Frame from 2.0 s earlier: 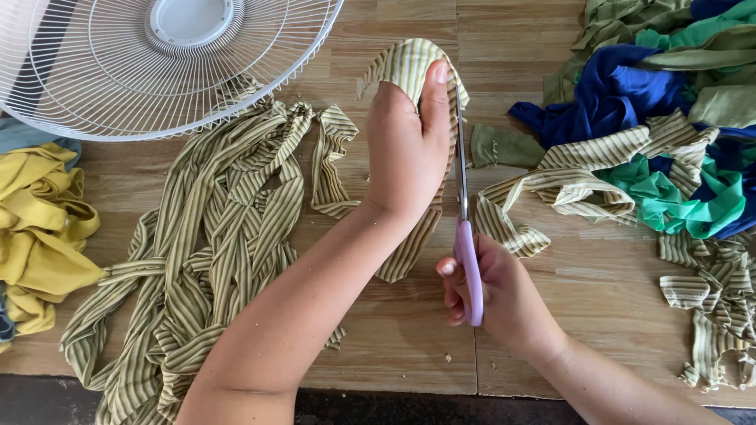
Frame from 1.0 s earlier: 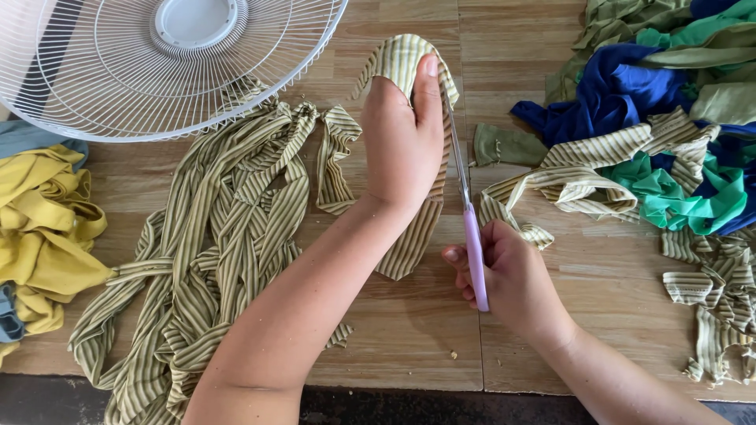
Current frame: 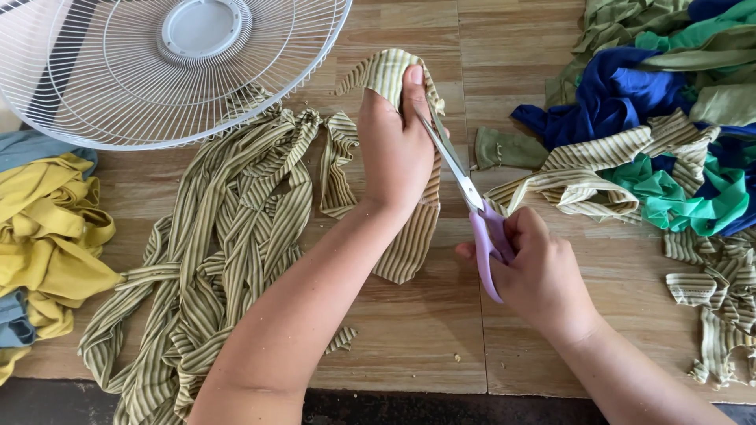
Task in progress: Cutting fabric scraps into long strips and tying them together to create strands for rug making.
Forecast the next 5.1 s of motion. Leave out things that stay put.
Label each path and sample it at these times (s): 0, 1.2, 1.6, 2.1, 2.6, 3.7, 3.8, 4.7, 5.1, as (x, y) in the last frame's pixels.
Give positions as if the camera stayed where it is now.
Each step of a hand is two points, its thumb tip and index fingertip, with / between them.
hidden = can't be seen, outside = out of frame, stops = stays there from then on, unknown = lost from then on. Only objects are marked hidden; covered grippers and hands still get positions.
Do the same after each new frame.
purple-handled scissors: (472, 198) (552, 162) (473, 221) (469, 218) (471, 219) (484, 212) (485, 215) (487, 215) (483, 220)
striped fabric strip: (433, 165) (463, 170) (437, 164) (438, 169) (441, 163) (435, 174) (432, 179) (400, 173) (385, 186)
left hand: (423, 76)/(422, 77) (470, 112)/(472, 99) (432, 78)/(432, 76) (434, 83)/(435, 80) (436, 83)/(436, 79) (461, 131)/(465, 81) (456, 140)/(464, 88) (440, 138)/(442, 113) (428, 168)/(445, 118)
right hand: (464, 242)/(508, 247) (518, 219)/(512, 219) (473, 265)/(453, 284) (461, 269)/(461, 284) (459, 275)/(459, 286) (472, 266)/(474, 277) (472, 267)/(474, 275) (487, 273)/(491, 279) (490, 271)/(484, 275)

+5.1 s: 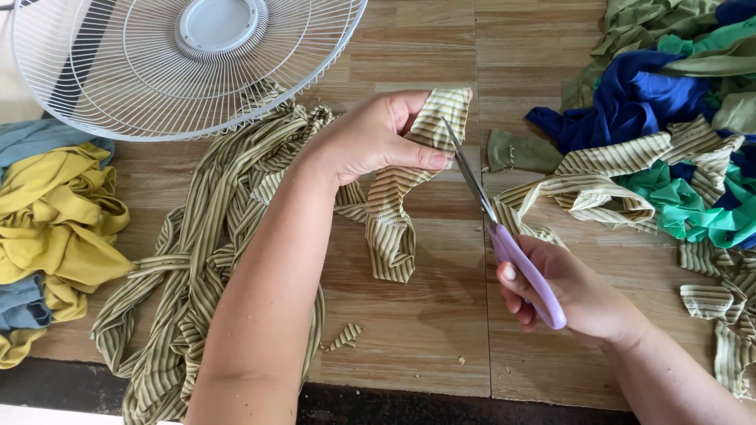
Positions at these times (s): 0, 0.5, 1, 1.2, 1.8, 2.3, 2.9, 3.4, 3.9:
purple-handled scissors: (493, 220) (488, 222) (519, 228) (523, 237) (527, 251) (531, 246) (532, 249) (527, 255) (524, 260)
striped fabric strip: (396, 183) (387, 191) (409, 215) (404, 216) (404, 221) (402, 215) (411, 220) (410, 226) (408, 219)
left hand: (439, 166)/(457, 116) (427, 177)/(456, 108) (437, 183)/(435, 194) (451, 166)/(447, 180) (450, 181)/(443, 147) (440, 172)/(451, 134) (445, 191)/(454, 135) (438, 203)/(459, 144) (419, 209)/(457, 148)
right hand: (499, 270)/(493, 275) (493, 273)/(498, 283) (537, 275)/(532, 263) (535, 280)/(542, 285) (540, 298)/(542, 298) (552, 268)/(527, 278) (554, 273)/(530, 281) (548, 281)/(530, 288) (550, 310)/(535, 296)

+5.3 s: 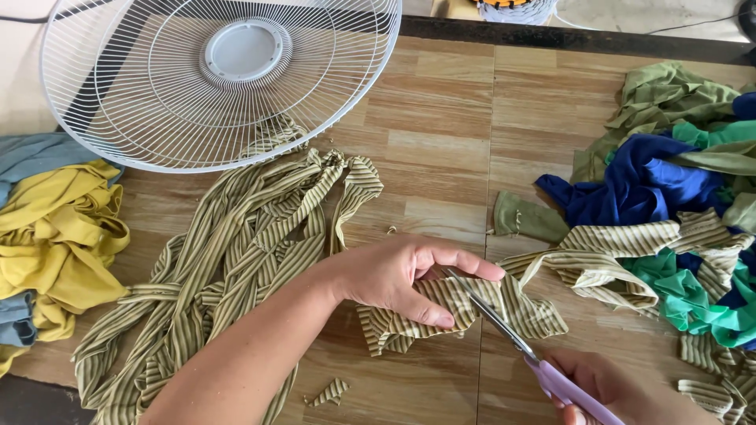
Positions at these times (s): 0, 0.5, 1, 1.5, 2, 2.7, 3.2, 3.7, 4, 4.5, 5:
purple-handled scissors: (532, 358) (531, 366) (529, 364) (540, 335) (532, 337) (532, 348) (528, 353) (563, 285) (499, 292) (645, 296) (553, 276)
striped fabric strip: (439, 301) (438, 310) (438, 311) (415, 275) (414, 286) (409, 310) (406, 319) (403, 288) (408, 284) (402, 302) (406, 349)
small striped fabric offcut: hidden hidden hidden hidden hidden hidden hidden (450, 333) (453, 335) (574, 339) hidden
left hand: (442, 328)/(495, 275) (433, 334)/(487, 297) (417, 331)/(473, 299) (440, 258)/(457, 209) (447, 272)/(461, 224) (445, 290)/(461, 237) (440, 300)/(461, 250) (434, 232)/(434, 203) (430, 217)/(423, 190) (428, 225)/(423, 197) (468, 281)/(485, 283)
right hand: (545, 397)/(545, 403) (545, 412)/(542, 408) (542, 394)/(545, 412) (561, 350)/(547, 372) (549, 393)/(544, 381) (547, 392)/(545, 391) (546, 405)/(546, 400) (549, 363)/(542, 336) (477, 354)/(498, 332) (647, 324)/(669, 338) (557, 321)/(572, 314)

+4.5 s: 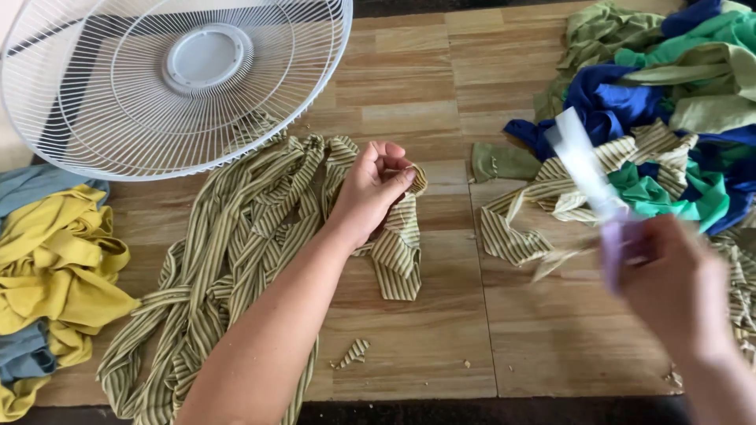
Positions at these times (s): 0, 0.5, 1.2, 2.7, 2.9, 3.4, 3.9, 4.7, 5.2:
purple-handled scissors: (608, 210) (529, 209) (613, 142) (626, 121) (605, 127) (582, 147) (518, 176) (471, 216) (466, 216)
striped fabric strip: (399, 240) (388, 261) stops
long striped fabric strip: (549, 195) (549, 195) (516, 207) (475, 254) (473, 282) (453, 280) (431, 244) (405, 252) (410, 251)
left hand: (412, 179)/(404, 155) (455, 222)/(470, 219) (436, 182)/(447, 187) (436, 276)/(458, 285) (437, 236)/(446, 248) (485, 253)/(485, 216) (433, 167)/(437, 144) (429, 164)/(417, 112) (432, 167)/(407, 104)
right hand: (613, 234)/(632, 241) (538, 247)/(550, 239) (577, 196)/(611, 177) (557, 184)/(565, 175) (545, 197)/(551, 187) (529, 211)/(540, 197) (513, 221)/(486, 219) (484, 258)/(459, 260) (471, 259)/(468, 283)

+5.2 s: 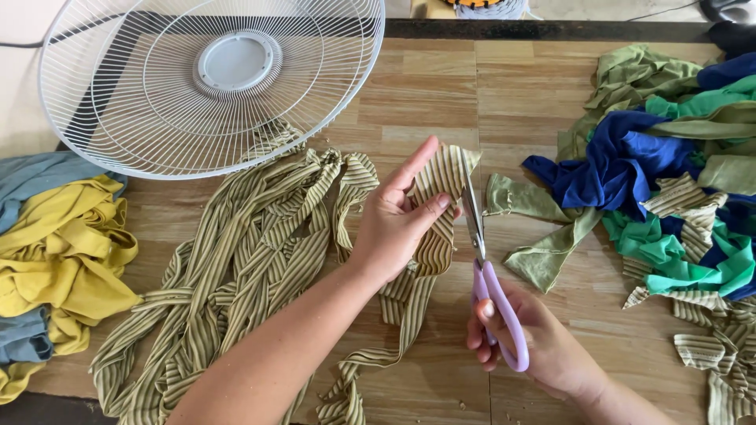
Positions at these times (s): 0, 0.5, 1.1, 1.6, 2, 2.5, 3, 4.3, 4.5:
purple-handled scissors: (481, 255) (478, 255) (478, 260) (537, 233) (540, 230) (549, 227) (475, 255) (476, 265) (475, 264)
long striped fabric strip: (419, 289) (421, 283) (423, 286) (411, 333) (456, 286) (428, 306) (419, 267) (409, 286) (408, 287)
left hand: (450, 204)/(430, 137) (443, 196)/(429, 135) (442, 186)/(431, 134) (490, 309)/(529, 205) (496, 303)/(526, 226) (480, 273)/(489, 278) (412, 155)/(418, 148) (438, 189)/(424, 126) (433, 199)/(422, 123)
right hand: (483, 303)/(477, 325) (472, 305)/(483, 335) (484, 309)/(476, 323) (502, 295)/(491, 254) (499, 297)/(511, 273) (506, 283)/(517, 264) (487, 305)/(453, 291) (484, 315)/(475, 322) (478, 317)/(478, 325)

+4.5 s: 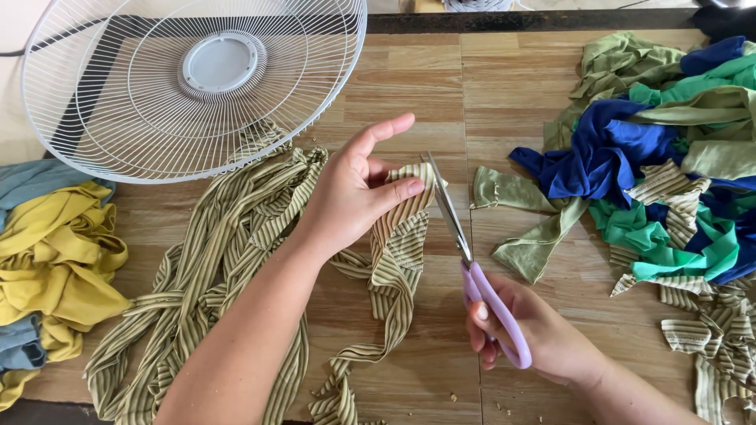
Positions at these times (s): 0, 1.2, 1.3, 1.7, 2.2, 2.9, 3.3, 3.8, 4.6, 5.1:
purple-handled scissors: (467, 256) (468, 266) (469, 269) (523, 226) (505, 220) (490, 233) (497, 240) (501, 242) (635, 185) (630, 180)
long striped fabric strip: (399, 281) (390, 283) (391, 284) (395, 282) (398, 285) (397, 282) (397, 284) (398, 284) (471, 284) (462, 313)
left hand: (422, 191)/(408, 115) (414, 205)/(411, 116) (414, 207)/(412, 116) (432, 211)/(433, 117) (447, 206)/(435, 126) (431, 199)/(409, 118) (435, 200)/(402, 144) (437, 199)/(395, 150) (476, 228)/(456, 215) (387, 147)/(389, 141)
right hand: (471, 309)/(471, 317) (475, 319)/(484, 317) (478, 317)/(486, 317) (517, 284)/(521, 257) (506, 275)/(509, 252) (499, 272)/(524, 260) (506, 280)/(526, 269) (516, 277)/(523, 277) (556, 247)/(565, 226) (554, 247)/(563, 219)

